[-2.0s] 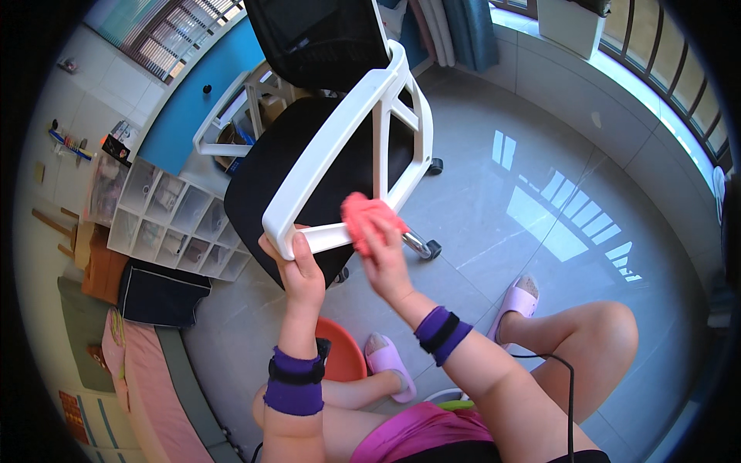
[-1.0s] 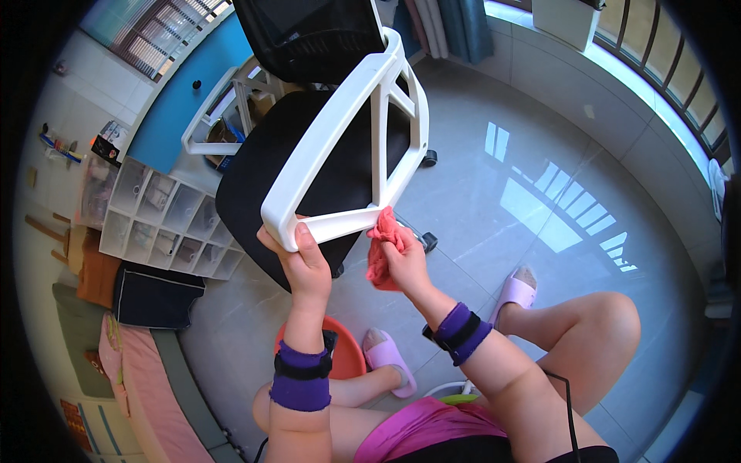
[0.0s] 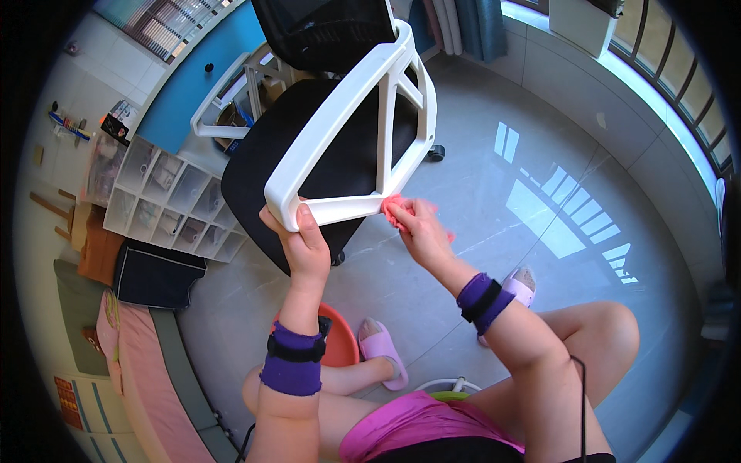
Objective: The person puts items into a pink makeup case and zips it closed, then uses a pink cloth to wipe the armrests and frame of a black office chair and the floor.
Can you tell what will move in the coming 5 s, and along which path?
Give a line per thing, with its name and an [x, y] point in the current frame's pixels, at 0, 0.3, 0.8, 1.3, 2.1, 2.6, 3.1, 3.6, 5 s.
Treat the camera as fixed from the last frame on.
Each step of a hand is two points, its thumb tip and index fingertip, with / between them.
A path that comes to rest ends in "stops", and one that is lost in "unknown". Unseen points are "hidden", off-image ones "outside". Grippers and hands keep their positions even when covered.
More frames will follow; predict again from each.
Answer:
pink cloth: [393, 210] [401, 200] [403, 250] [407, 237] [341, 214] [340, 273] [312, 137] [348, 250] [311, 207]
black office chair with white frame: [330, 130] [327, 131] [328, 131] [323, 130] [303, 134] [276, 141] [254, 137] [261, 133] [263, 138]
left hand: [301, 208]/[295, 197] [306, 206]/[297, 196] [306, 202]/[291, 193] [311, 203]/[297, 193] [292, 225]/[287, 198] [347, 276]/[327, 255] [328, 149]/[303, 149] [365, 228]/[343, 204] [285, 199]/[316, 173]
right hand: [398, 227]/[387, 210] [405, 218]/[389, 204] [400, 234]/[390, 222] [409, 232]/[406, 224] [350, 229]/[343, 207] [343, 272]/[339, 251] [310, 127]/[307, 114] [316, 142]/[307, 117] [318, 156]/[314, 105]

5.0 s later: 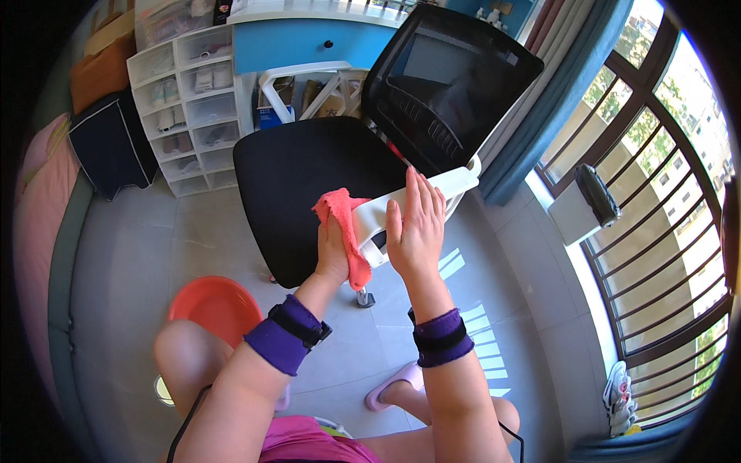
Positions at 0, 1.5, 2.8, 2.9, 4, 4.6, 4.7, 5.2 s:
pink cloth: [345, 226] [324, 278] [420, 249] [431, 234] [417, 234] [430, 212] [418, 209] [410, 211]
black office chair with white frame: [365, 156] [383, 184] [399, 172] [403, 175] [383, 165] [379, 167] [378, 164] [377, 160]
left hand: [338, 207]/[361, 205] [320, 275]/[323, 264] [325, 199]/[324, 173] [334, 193]/[328, 173] [345, 185]/[341, 186] [330, 182]/[329, 184] stops
right hand: [392, 203]/[415, 171] [377, 252]/[396, 225] [425, 248]/[423, 239] [425, 236]/[430, 228] [427, 215]/[436, 211] [417, 220]/[423, 215] [394, 221]/[404, 215] [391, 223]/[398, 216]

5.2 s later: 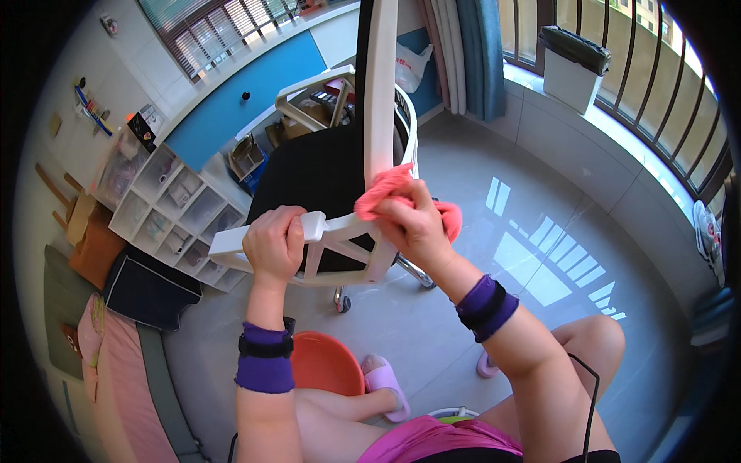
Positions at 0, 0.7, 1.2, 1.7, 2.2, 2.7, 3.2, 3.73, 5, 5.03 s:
pink cloth: [390, 191] [400, 266] [411, 245] [429, 205] [430, 209] [405, 247] [407, 249] [416, 302] [392, 249] [394, 249]
black office chair with white frame: [331, 168] [346, 178] [347, 172] [355, 163] [345, 165] [339, 165] [332, 167] [321, 171] [340, 166] [341, 167]
left hand: [298, 217]/[302, 217] [301, 215]/[306, 213] [322, 204]/[324, 204] [351, 188]/[349, 195] [355, 185]/[351, 193] [358, 183]/[354, 194] [356, 186]/[353, 196] [358, 181]/[354, 191] [363, 174]/[355, 187] [362, 174]/[355, 188]
right hand: [381, 213]/[381, 203] [399, 272]/[404, 260] [392, 253]/[402, 240] [410, 209]/[431, 197] [413, 222]/[433, 201] [404, 242]/[410, 213] [406, 240]/[415, 228] [410, 280]/[416, 273] [380, 275]/[369, 256] [385, 272]/[374, 253]

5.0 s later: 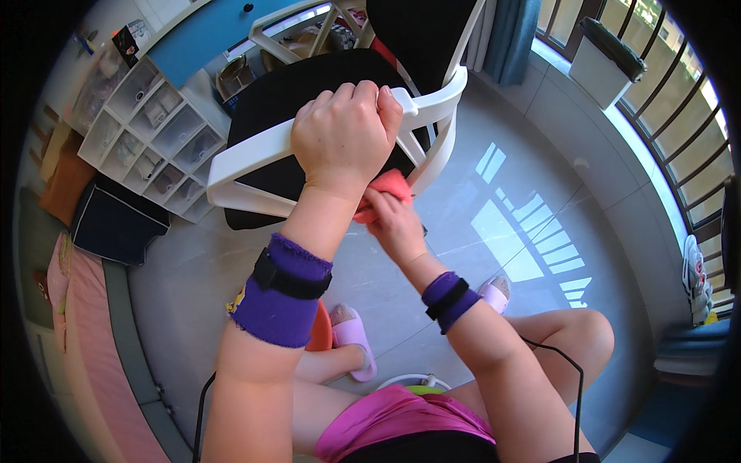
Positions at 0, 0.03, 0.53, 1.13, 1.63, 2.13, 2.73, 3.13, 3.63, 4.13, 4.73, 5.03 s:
pink cloth: [388, 190] [390, 190] [426, 173] [434, 174] [409, 215] [376, 209] [417, 166] [377, 196] [413, 149] [388, 143] [445, 104] [420, 197]
black office chair with white frame: [351, 79] [352, 80] [362, 87] [379, 89] [368, 93] [358, 80] [311, 88] [303, 86] [311, 66] [319, 55] [303, 63] [303, 73]
left hand: [380, 90]/[366, 106] [380, 91]/[365, 107] [345, 105]/[339, 112] [335, 106]/[335, 110] [286, 122]/[296, 118] [326, 104]/[274, 81] [232, 143]/[223, 119] [213, 145]/[207, 119] [299, 167]/[289, 137] [312, 148]/[309, 142] [389, 143]/[377, 112] [383, 150]/[368, 128]
right hand: [369, 217]/[361, 194] [375, 215]/[367, 191] [412, 183]/[434, 155] [392, 193]/[406, 169] [409, 199]/[421, 180] [372, 219]/[382, 196] [376, 191]/[384, 167] [348, 177]/[353, 169] [405, 147]/[411, 136] [391, 125]/[400, 107] [432, 114]/[447, 93] [417, 136]/[422, 112]

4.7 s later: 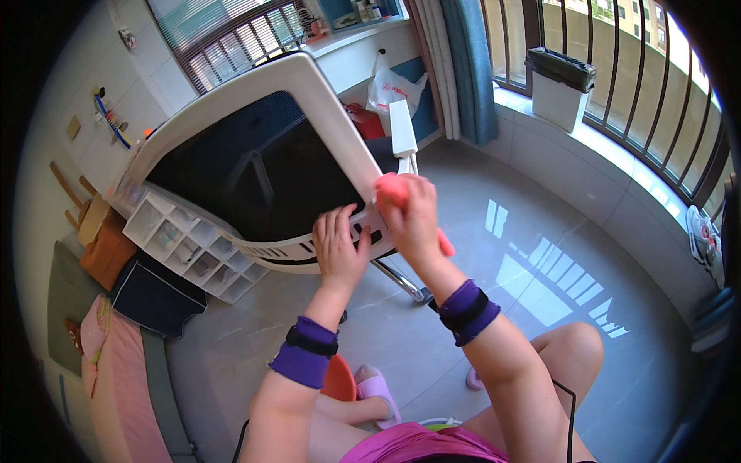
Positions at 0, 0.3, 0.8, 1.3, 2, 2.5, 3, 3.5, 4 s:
pink cloth: [394, 193] [387, 262] [310, 168] [313, 173] [334, 215] [376, 225] [468, 240] [360, 254] [361, 256]
black office chair with white frame: [295, 185] [297, 190] [271, 196] [267, 197] [286, 208] [297, 208] [305, 207] [305, 201] [294, 210]
left hand: [364, 228]/[352, 208] [363, 234]/[350, 219] [353, 242]/[344, 231] [349, 245]/[340, 234] [343, 254]/[331, 231] [340, 257]/[336, 234] [313, 257]/[300, 242] [325, 227]/[325, 211] [310, 238]/[311, 222]
right hand: [386, 203]/[393, 185] [379, 220]/[378, 203] [305, 176]/[305, 147] [305, 174]/[306, 151] [343, 226]/[327, 202] [368, 205]/[358, 187] [472, 215]/[466, 221] [352, 245]/[352, 224] [351, 270]/[354, 248]

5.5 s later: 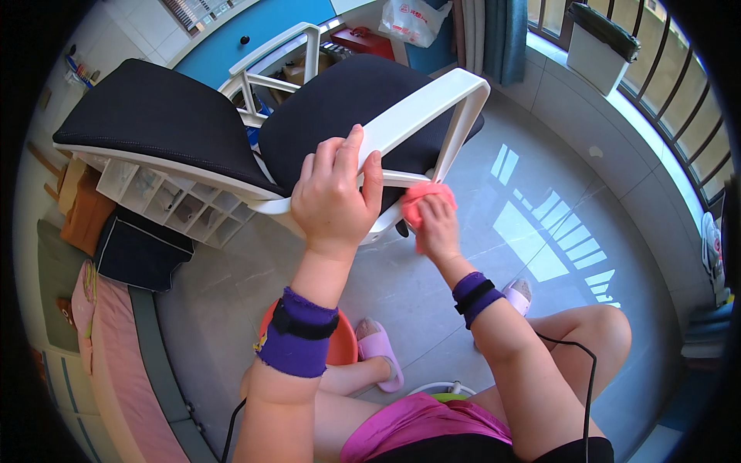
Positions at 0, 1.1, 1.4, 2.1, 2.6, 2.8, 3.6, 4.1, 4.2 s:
pink cloth: [421, 203] [433, 216] [438, 211] [385, 186] [394, 234] [406, 221] [437, 266] [420, 289] [418, 278]
black office chair with white frame: [303, 133] [301, 106] [306, 112] [260, 147] [214, 163] [248, 183] stops
left hand: [369, 152]/[360, 131] [322, 186]/[304, 169] [285, 181]/[274, 175] [252, 214]/[238, 222] [203, 230]/[197, 229] [222, 221]/[218, 205] [447, 274]/[450, 257] [422, 290]/[407, 271] [420, 278]/[404, 259]
right hand: [424, 218]/[419, 201] [430, 219]/[429, 208] [433, 188]/[431, 181] [373, 186]/[373, 183] [395, 226]/[390, 215] [404, 207]/[396, 188] [439, 304]/[447, 281] [442, 317]/[429, 301] [438, 307]/[426, 287]

